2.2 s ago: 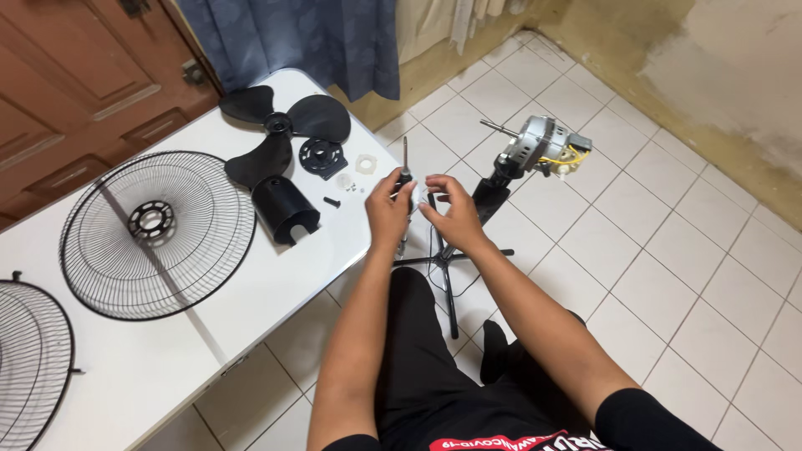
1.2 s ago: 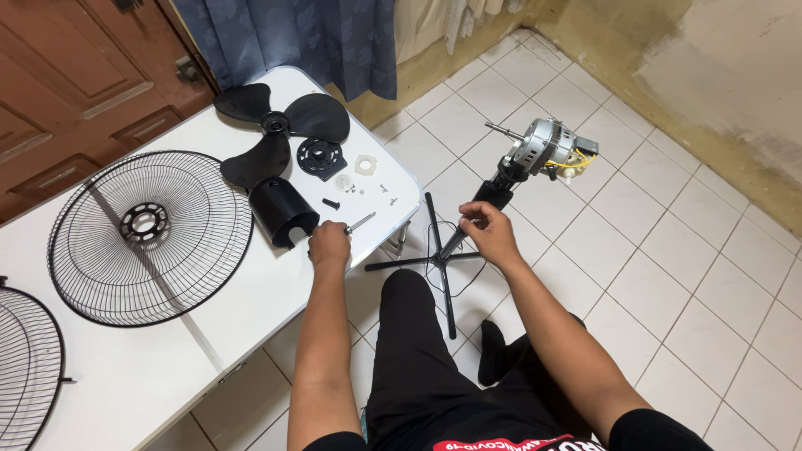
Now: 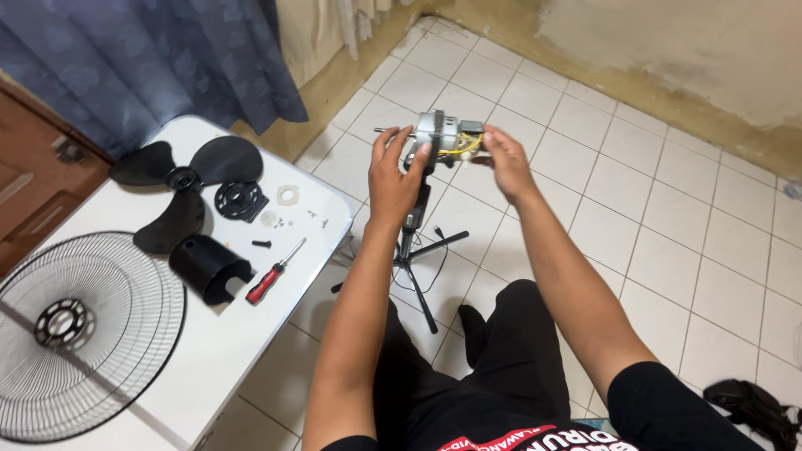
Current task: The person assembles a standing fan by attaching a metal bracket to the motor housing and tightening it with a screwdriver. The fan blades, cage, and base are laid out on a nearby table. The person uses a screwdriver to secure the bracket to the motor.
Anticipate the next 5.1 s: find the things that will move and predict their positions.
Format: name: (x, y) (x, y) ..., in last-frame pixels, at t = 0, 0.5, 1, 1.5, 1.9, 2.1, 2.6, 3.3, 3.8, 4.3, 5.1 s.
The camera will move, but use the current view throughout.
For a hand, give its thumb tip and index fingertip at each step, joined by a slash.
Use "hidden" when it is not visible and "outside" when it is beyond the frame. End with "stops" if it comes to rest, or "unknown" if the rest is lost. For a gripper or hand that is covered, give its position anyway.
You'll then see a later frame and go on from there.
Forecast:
silver fan motor on black stand: (439, 137) (428, 147) (429, 150) (431, 152) (433, 154) (431, 156) (435, 157) (434, 154) (435, 153) (433, 151) (442, 165)
left hand: (424, 149)/(409, 130) (421, 142)/(411, 118) (422, 144)/(418, 123) (424, 147)/(418, 122) (426, 196)/(421, 127) (432, 188)/(428, 126) (438, 187)/(434, 130) (432, 193)/(431, 125) (434, 189)/(431, 125) (421, 180)/(387, 134) (446, 197)/(435, 177)
right hand: (486, 132)/(475, 125) (449, 181)/(451, 165) (458, 174)/(458, 129) (431, 189)/(446, 125) (437, 190)/(444, 124) (445, 185)/(442, 126) (452, 179)/(441, 131) (452, 179)/(443, 128) (437, 185)/(442, 123) (437, 183)/(436, 121) (446, 194)/(444, 133)

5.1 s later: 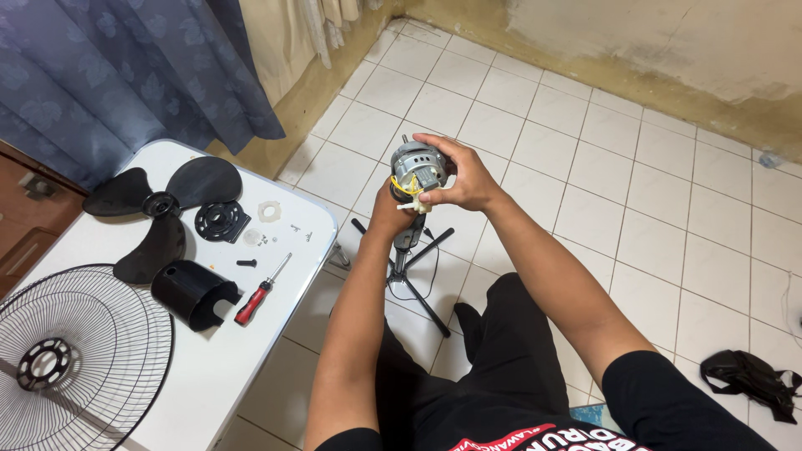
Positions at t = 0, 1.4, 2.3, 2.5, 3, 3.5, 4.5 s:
silver fan motor on black stand: (419, 169) (418, 175) (422, 166) (422, 164) (423, 158) stops
left hand: (426, 200)/(414, 181) (403, 163)/(406, 158) (406, 148)/(409, 152) (406, 145)/(409, 149) (404, 141)/(408, 145) (404, 140)/(411, 149) (414, 140)/(401, 145)
right hand: (423, 200)/(416, 138) (438, 169)/(423, 151) (440, 155)/(425, 141) (442, 152)/(425, 140) (441, 192)/(443, 127) (421, 195)/(429, 127) (445, 183)/(438, 127)

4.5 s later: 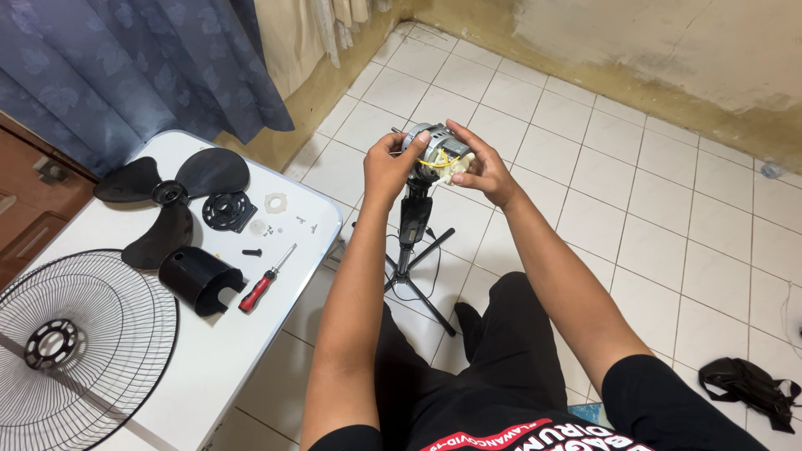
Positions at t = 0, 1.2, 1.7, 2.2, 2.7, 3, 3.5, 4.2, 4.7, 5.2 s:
small metal screw: (315, 227) (315, 227) (315, 227) (315, 227) (315, 227) (309, 227) (308, 228) (350, 234) (390, 235) (440, 210)
left hand: (426, 136)/(413, 141) (409, 177)/(404, 167) (380, 219)/(373, 209) (309, 265)/(303, 259) (283, 255)/(279, 248) (277, 251)/(275, 246) (289, 238)/(286, 232) (306, 228)/(307, 228) (307, 232)/(306, 231) (363, 197)/(366, 199)
right hand: (455, 179)/(450, 124) (475, 183)/(474, 154) (435, 226)/(442, 208) (346, 235)/(346, 228) (307, 228)/(302, 215) (302, 233)/(298, 224) (302, 229)/(302, 227) (340, 227)/(340, 227) (389, 235)/(386, 231) (445, 210)/(442, 202)

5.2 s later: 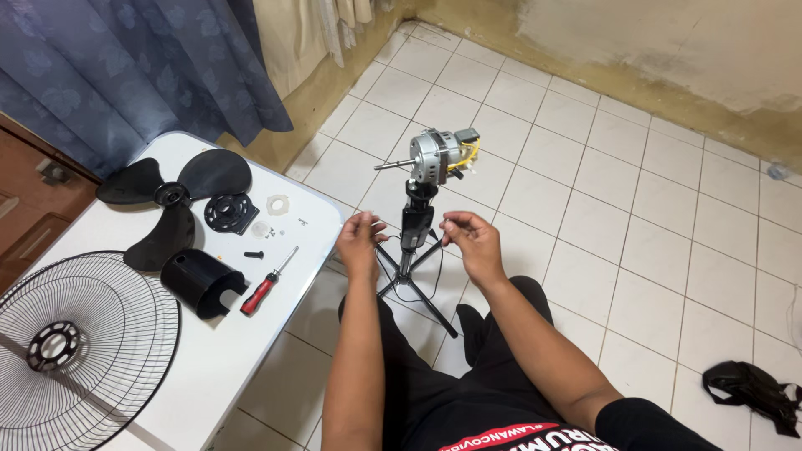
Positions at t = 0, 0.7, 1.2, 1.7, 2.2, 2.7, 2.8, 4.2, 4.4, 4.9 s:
small metal screw: (442, 224) (447, 197) (438, 192) (433, 196) (438, 189) (432, 188) (433, 188) (424, 195) stops
left hand: (366, 214)/(370, 215) (422, 203)/(420, 203) (417, 201)/(416, 196) (414, 203)/(414, 200) (411, 203)/(411, 198) (414, 203)/(415, 197) (418, 203)/(418, 197) (403, 195)/(408, 198) (403, 195)/(408, 198) (405, 202)/(405, 197)
right hand: (448, 225)/(444, 217) (458, 200)/(459, 196) (451, 194)/(453, 192) (443, 198)/(445, 195) (442, 193)/(441, 191) (438, 192)/(436, 192) (436, 191)/(435, 192) (427, 204)/(426, 198) stops

